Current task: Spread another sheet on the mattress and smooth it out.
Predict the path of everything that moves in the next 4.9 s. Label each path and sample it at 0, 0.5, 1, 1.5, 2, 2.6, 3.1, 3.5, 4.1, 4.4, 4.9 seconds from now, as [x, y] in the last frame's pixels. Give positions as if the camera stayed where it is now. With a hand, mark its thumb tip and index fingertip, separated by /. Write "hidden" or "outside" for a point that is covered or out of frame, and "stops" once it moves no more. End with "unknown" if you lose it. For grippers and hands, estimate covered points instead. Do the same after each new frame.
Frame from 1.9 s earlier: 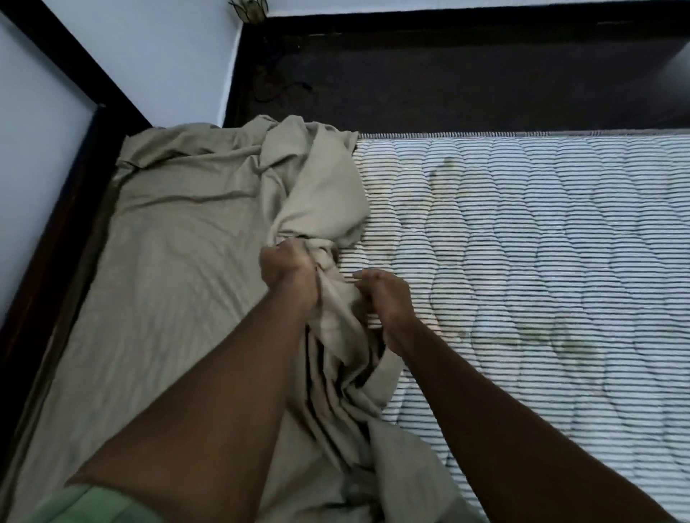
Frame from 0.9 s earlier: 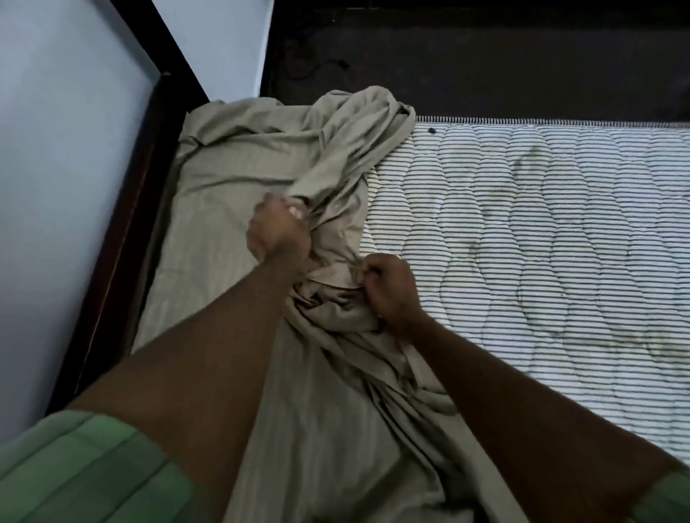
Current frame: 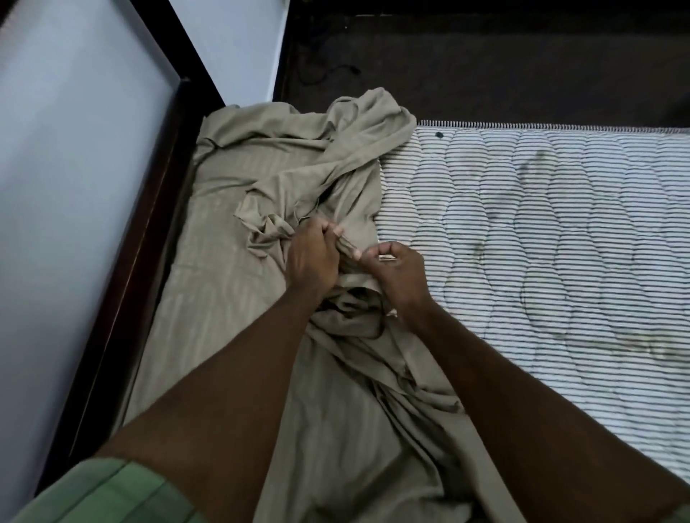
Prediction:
beige bed sheet: [323, 307] [309, 319] [332, 331] [353, 332] [355, 327] [363, 334] [373, 356] [368, 376] [337, 361] [384, 389] [343, 369]
left hand: [334, 227]/[330, 235] [435, 261]/[423, 290] [442, 250]/[400, 251] [478, 267]/[467, 306] [475, 263]/[460, 265] [476, 314]/[453, 312] [507, 342]/[510, 362] [473, 377]/[454, 369] [394, 303]/[375, 306] [359, 280]/[361, 292] [450, 324]/[423, 344]
right hand: [353, 254]/[366, 265] [431, 249]/[437, 265] [424, 318]/[426, 319] [460, 338]/[438, 324] [483, 284]/[466, 274] [499, 367]/[483, 373] [499, 394]/[501, 402] [495, 422]/[488, 412] [461, 439]/[444, 408] [554, 438]/[552, 429] [439, 387]/[454, 369]

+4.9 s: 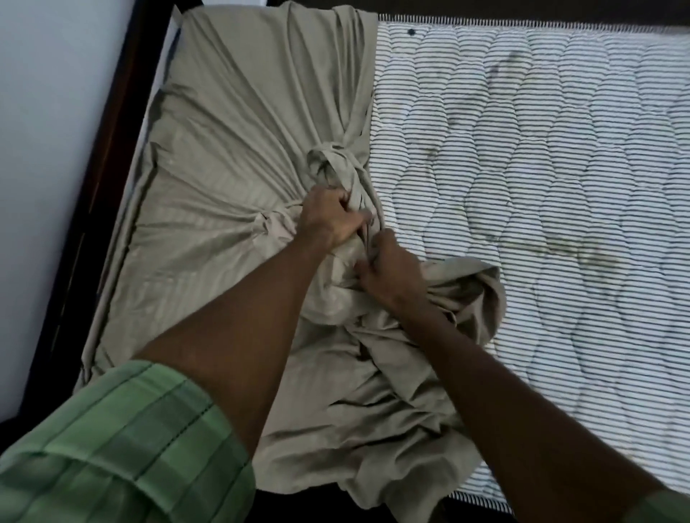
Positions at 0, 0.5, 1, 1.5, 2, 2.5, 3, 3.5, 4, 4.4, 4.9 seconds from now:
beige bed sheet: [275, 237] [309, 247] [313, 267] [307, 261] [316, 284] [317, 293] [299, 332] [307, 355] [292, 382] [290, 376] [269, 394]
left hand: [374, 209]/[349, 225] [276, 116]/[292, 128] [357, 178]/[355, 184] [312, 168]/[308, 172] [316, 224]/[313, 242] [290, 245]/[294, 254] [441, 450]/[391, 411] [335, 446]/[344, 433] [405, 480]/[377, 472] [322, 460]/[352, 447] [201, 478]/[186, 469]
right hand: [357, 259]/[374, 248] [401, 393]/[401, 384] [357, 225]/[389, 196] [405, 271]/[411, 256] [357, 341]/[357, 321] [420, 372]/[416, 374] [462, 400]/[468, 385] [411, 442]/[416, 416] [411, 511]/[394, 502] [371, 446]/[362, 444] [328, 454]/[328, 451]

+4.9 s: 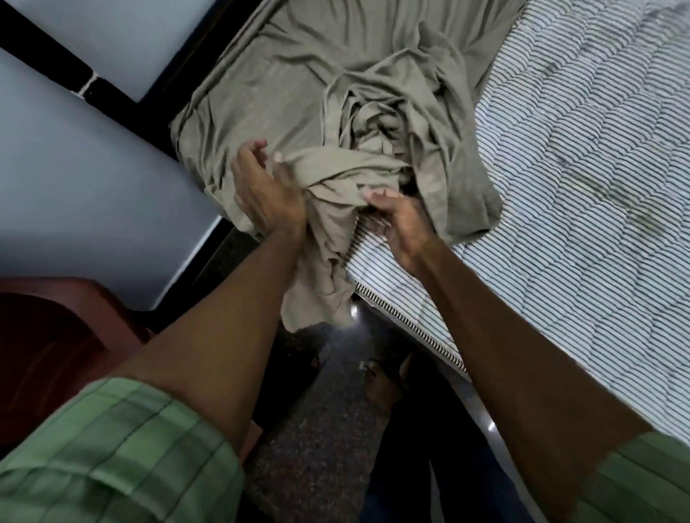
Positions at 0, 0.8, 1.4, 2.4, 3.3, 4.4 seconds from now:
beige bed sheet: [350, 119] [345, 90] [318, 112] [297, 130] [427, 81] [467, 119]
left hand: [275, 156]/[265, 150] [239, 208]/[239, 205] [262, 245]/[278, 251] [300, 323]/[311, 323] [541, 434]/[561, 457] [484, 440]/[514, 444]
right hand: [362, 199]/[365, 194] [293, 136]/[294, 94] [303, 237]/[303, 231] [332, 332]/[333, 334] [545, 426]/[578, 471] [583, 276]/[539, 281]

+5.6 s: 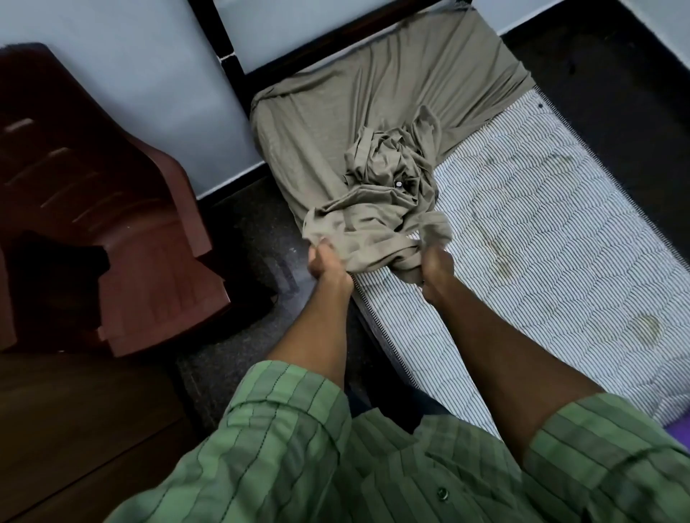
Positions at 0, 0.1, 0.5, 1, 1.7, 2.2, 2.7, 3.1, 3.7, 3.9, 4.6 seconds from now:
beige bed sheet: [383, 140] [382, 144] [377, 148] [374, 152] [369, 155] [373, 160] [380, 158] [368, 158] [365, 131] [368, 133] [370, 108]
left hand: [331, 238]/[332, 240] [357, 230]/[353, 223] [410, 282]/[414, 275] [378, 254]/[365, 258] [394, 279]/[390, 284] [400, 288]/[393, 306] [346, 240]/[371, 245] [322, 179]/[355, 197] [326, 186]/[326, 195] [339, 171]/[349, 178] [319, 151]/[319, 145]
right hand: [422, 232]/[418, 251] [411, 250]/[441, 248] [411, 253]/[408, 252] [400, 260]/[391, 253] [384, 235]/[379, 228] [416, 202]/[416, 193] [396, 274]/[416, 284] [388, 244]/[399, 249] [378, 221]/[377, 224] [373, 221]/[369, 229] [377, 173]/[377, 174]

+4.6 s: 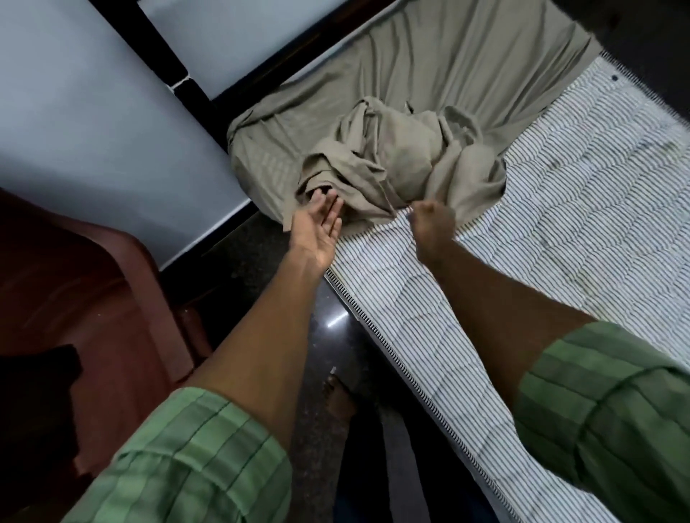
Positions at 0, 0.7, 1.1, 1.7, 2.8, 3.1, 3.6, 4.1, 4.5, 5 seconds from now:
beige bed sheet: [394, 124] [399, 111] [383, 114] [378, 129] [386, 133] [388, 132] [395, 145] [421, 161] [429, 162] [487, 166]
left hand: [327, 200]/[325, 190] [289, 180]/[309, 164] [274, 164]/[287, 157] [349, 231]/[337, 204] [295, 170]/[291, 151] [279, 153]/[291, 155] [338, 199]/[329, 208] [425, 207]/[402, 196] [479, 210]/[461, 209] [621, 216]/[611, 234]
right hand: [412, 213]/[410, 212] [433, 132]/[438, 126] [351, 190]/[365, 179] [354, 182]/[359, 200] [407, 194]/[407, 186] [387, 196]/[389, 199] [475, 184]/[474, 193] [480, 197]/[495, 144] [501, 222]/[508, 208] [649, 191]/[656, 202]

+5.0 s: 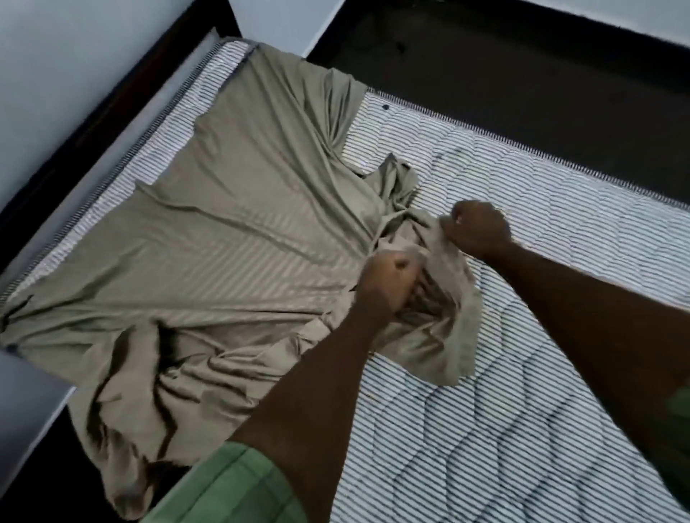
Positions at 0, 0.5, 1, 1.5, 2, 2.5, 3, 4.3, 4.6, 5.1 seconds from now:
beige bed sheet: [270, 253] [267, 240] [264, 238] [286, 223] [334, 226] [323, 220] [328, 219] [363, 224] [376, 215] [399, 230]
left hand: [419, 258]/[419, 280] [325, 223]/[320, 229] [282, 210]/[279, 215] [380, 209]/[378, 181] [325, 157]/[312, 158] [403, 223]/[408, 184] [365, 221]/[357, 213] [417, 165]/[433, 174] [450, 174]/[466, 177] [483, 245]/[471, 242]
right hand: [438, 217]/[455, 222] [347, 262]/[355, 249] [427, 195]/[437, 194] [387, 210]/[396, 199] [471, 234]/[482, 229] [419, 236]/[430, 239] [417, 268]/[421, 288] [600, 277]/[594, 270] [540, 273]/[527, 282] outside

